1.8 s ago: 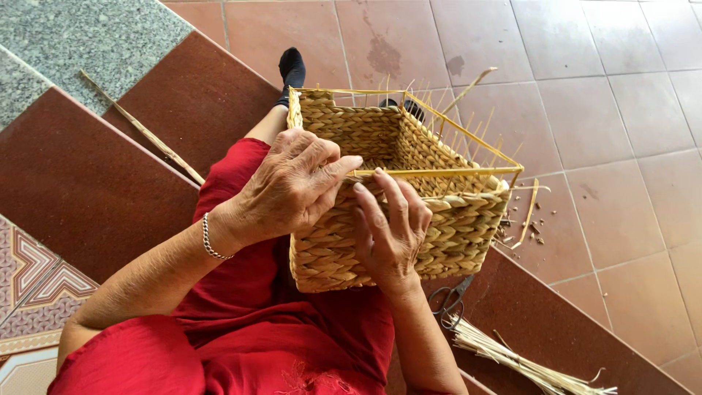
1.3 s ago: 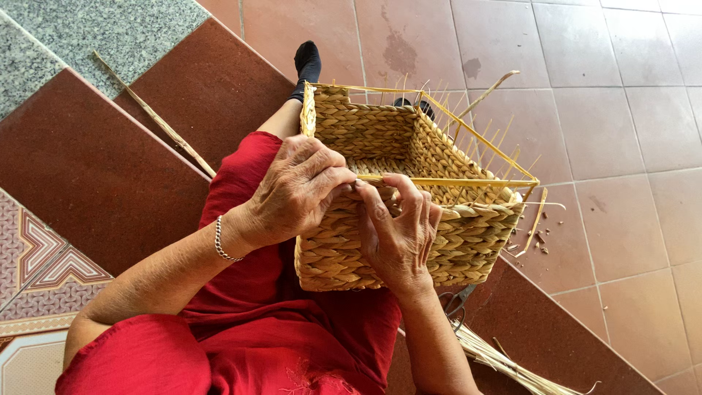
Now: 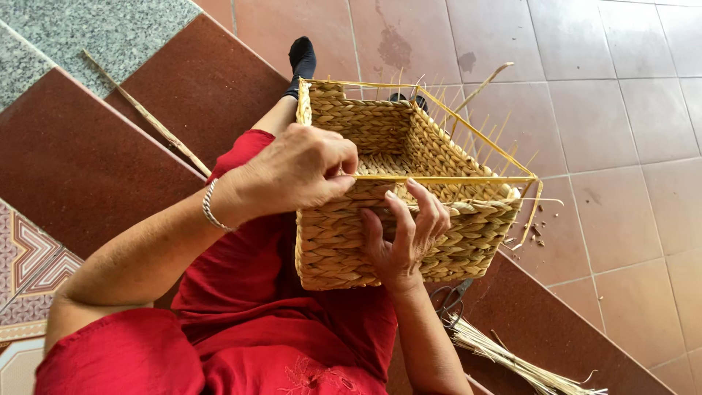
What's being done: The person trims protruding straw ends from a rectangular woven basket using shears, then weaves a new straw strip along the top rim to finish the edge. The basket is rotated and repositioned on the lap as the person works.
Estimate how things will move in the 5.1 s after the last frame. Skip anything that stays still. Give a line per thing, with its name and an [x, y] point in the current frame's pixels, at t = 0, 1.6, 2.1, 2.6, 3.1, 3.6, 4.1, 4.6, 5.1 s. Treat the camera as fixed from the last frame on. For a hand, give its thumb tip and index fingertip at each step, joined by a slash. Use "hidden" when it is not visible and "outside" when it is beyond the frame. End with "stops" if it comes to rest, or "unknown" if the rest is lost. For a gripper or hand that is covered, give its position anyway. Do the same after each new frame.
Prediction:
rectangular woven basket: [404, 187] [310, 195] [325, 199] stops
dark metal shears: [451, 301] [451, 301] [451, 301] [451, 301] [451, 301] [451, 301] [451, 301] [455, 304] [514, 359]
long tan straw strip: hidden outside outside outside outside outside outside [452, 349] [460, 341]
pale bent straw strip: hidden outside outside outside [458, 372] outside outside outside outside
left hand: [346, 177]/[342, 171] [304, 160]/[307, 153] unknown
right hand: [366, 206]/[391, 193] [470, 251]/[479, 253] [461, 303]/[470, 296] outside outside outside outside [450, 312]/[463, 309] [507, 355]/[518, 353]

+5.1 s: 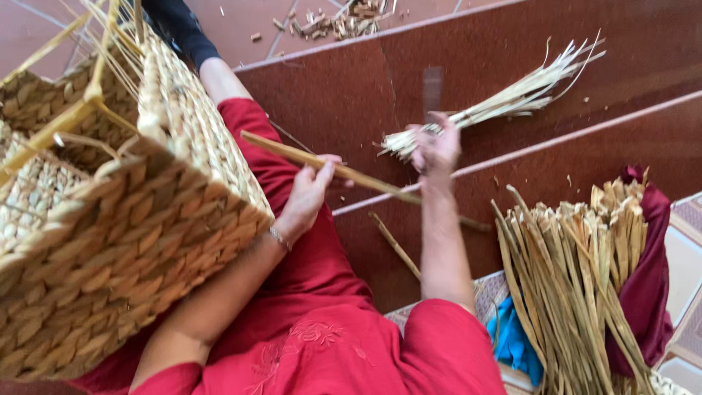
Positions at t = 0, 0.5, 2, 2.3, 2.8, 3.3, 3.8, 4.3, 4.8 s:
dark metal shears: [432, 121] [409, 274] [383, 247] [387, 248] [410, 247] [396, 269] stops
long tan straw strip: [351, 176] [380, 203] [366, 201] [360, 199] [361, 190] [317, 215] [116, 233] [62, 260] [35, 257]
left hand: [330, 164]/[340, 162] [355, 180]/[364, 182] [342, 182]/[352, 182] [342, 182]/[351, 183] [362, 199]/[367, 193] [326, 218]/[324, 204] [207, 221]/[190, 213] [132, 214]/[134, 212] [111, 230]/[111, 215]
right hand: [413, 130]/[429, 111] [430, 281]/[396, 255] [396, 244]/[369, 234] [402, 240]/[371, 238] [404, 256]/[420, 236] [334, 213]/[339, 208] [218, 208]/[206, 206] [168, 202]/[145, 206] [148, 211]/[131, 208]

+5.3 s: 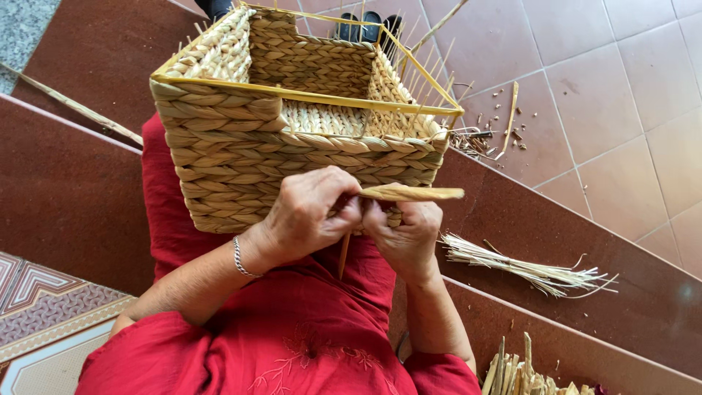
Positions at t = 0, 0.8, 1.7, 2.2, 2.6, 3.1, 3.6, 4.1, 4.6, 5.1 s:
rectangular woven basket: [302, 121] [302, 121] [302, 121] [310, 125] [311, 127] [323, 126] [322, 123] stops
long tan straw strip: [378, 193] [416, 172] [446, 165] [446, 152] [444, 195] [426, 218] [419, 230] [389, 200] [374, 157] [368, 136]
split straw piece: hidden [60, 170] [125, 210] [125, 210] [125, 210] [125, 210] [125, 210] [125, 210] [125, 210] hidden
left hand: [355, 199]/[353, 190] [46, 158]/[47, 158] [139, 127]/[138, 127] [335, 102]/[361, 82] [347, 125]/[358, 115] [351, 149]/[362, 140] [364, 146]/[361, 147] [356, 151]/[365, 148] [358, 116]/[376, 108] [357, 144]/[369, 136]
right hand: [374, 199]/[371, 191] [425, 175]/[436, 166] [457, 167]/[467, 163] [452, 155]/[459, 146] [449, 208]/[471, 197] [399, 191]/[414, 177] [395, 202]/[398, 196] [381, 222]/[392, 212] [392, 161]/[392, 189] [378, 124]/[378, 148]

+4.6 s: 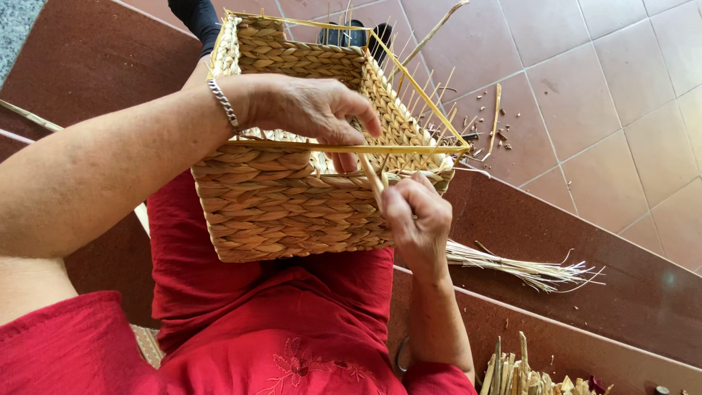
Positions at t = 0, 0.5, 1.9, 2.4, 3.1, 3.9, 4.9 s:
long tan straw strip: [375, 184] [368, 165] [374, 157] [376, 155] [378, 157] [379, 166] [378, 176]
left hand: [359, 148]/[374, 136] [358, 173]/[368, 162] [372, 154]/[378, 146] [370, 158]/[377, 148] [373, 162]/[382, 154] [376, 169]/[381, 165] [367, 137]/[390, 127]
right hand: [392, 188]/[393, 214] [378, 155]/[378, 177] [383, 207]/[379, 180] [384, 204]/[382, 176] [382, 206]/[379, 176] [378, 190]/[389, 181] [380, 208]/[382, 205]

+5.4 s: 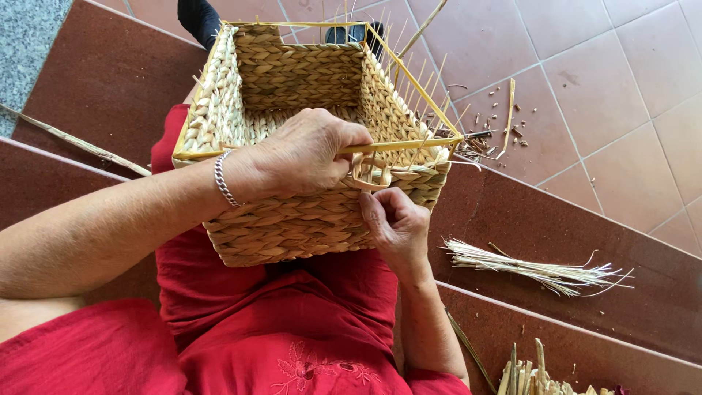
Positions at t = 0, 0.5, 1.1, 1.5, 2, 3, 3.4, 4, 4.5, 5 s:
long tan straw strip: [367, 179] [369, 178] [371, 176] [370, 182] [366, 189] [365, 184] [360, 175] [362, 192] [367, 202] [365, 197]
left hand: [346, 159]/[368, 148] [354, 161]/[370, 154] [357, 166]/[369, 158] [354, 168]/[367, 157] [343, 163]/[365, 159] [352, 170]/[352, 164] [349, 172]/[345, 162] [342, 172]/[339, 164] [349, 172]/[353, 163] [340, 174]/[343, 170]
right hand: [364, 197]/[367, 208] [366, 198]/[368, 207] [383, 171]/[394, 156] [387, 169]/[383, 158] [363, 221]/[362, 237] [372, 177]/[377, 164] [369, 174]/[365, 161] [360, 173]/[361, 168] [368, 172]/[372, 163] [358, 182]/[357, 170]

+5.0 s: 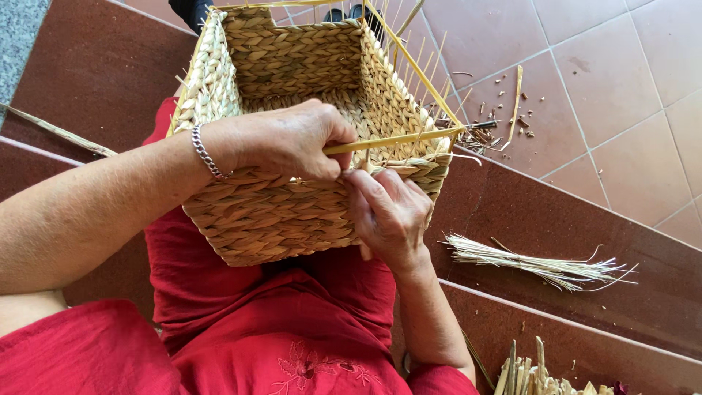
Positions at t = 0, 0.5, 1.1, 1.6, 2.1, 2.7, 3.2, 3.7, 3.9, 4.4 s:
rectangular woven basket: [309, 138] [308, 134] [307, 130] [303, 128] [312, 174] [317, 193] [317, 189] stops
long tan straw strip: [362, 197] [365, 192] [354, 222] [345, 228] [367, 265] [363, 288] [368, 287] [379, 267] [367, 302] [304, 218]
left hand: [335, 173]/[339, 168] [349, 176]/[351, 170] [338, 187]/[337, 173] [332, 182]/[334, 171] [342, 195]/[352, 184] [355, 234]/[346, 228] [355, 224]/[359, 217] [328, 226]/[345, 190] [334, 293]/[360, 265] [304, 218]/[315, 206]
right hand: [355, 182]/[353, 170] [365, 202]/[379, 191] [350, 223]/[358, 234] [341, 240]/[347, 251] [363, 277]/[373, 288] [385, 241]/[388, 225] [377, 228]/[377, 214] [385, 281]/[386, 286] [368, 312]/[369, 321] [387, 244]/[391, 235]

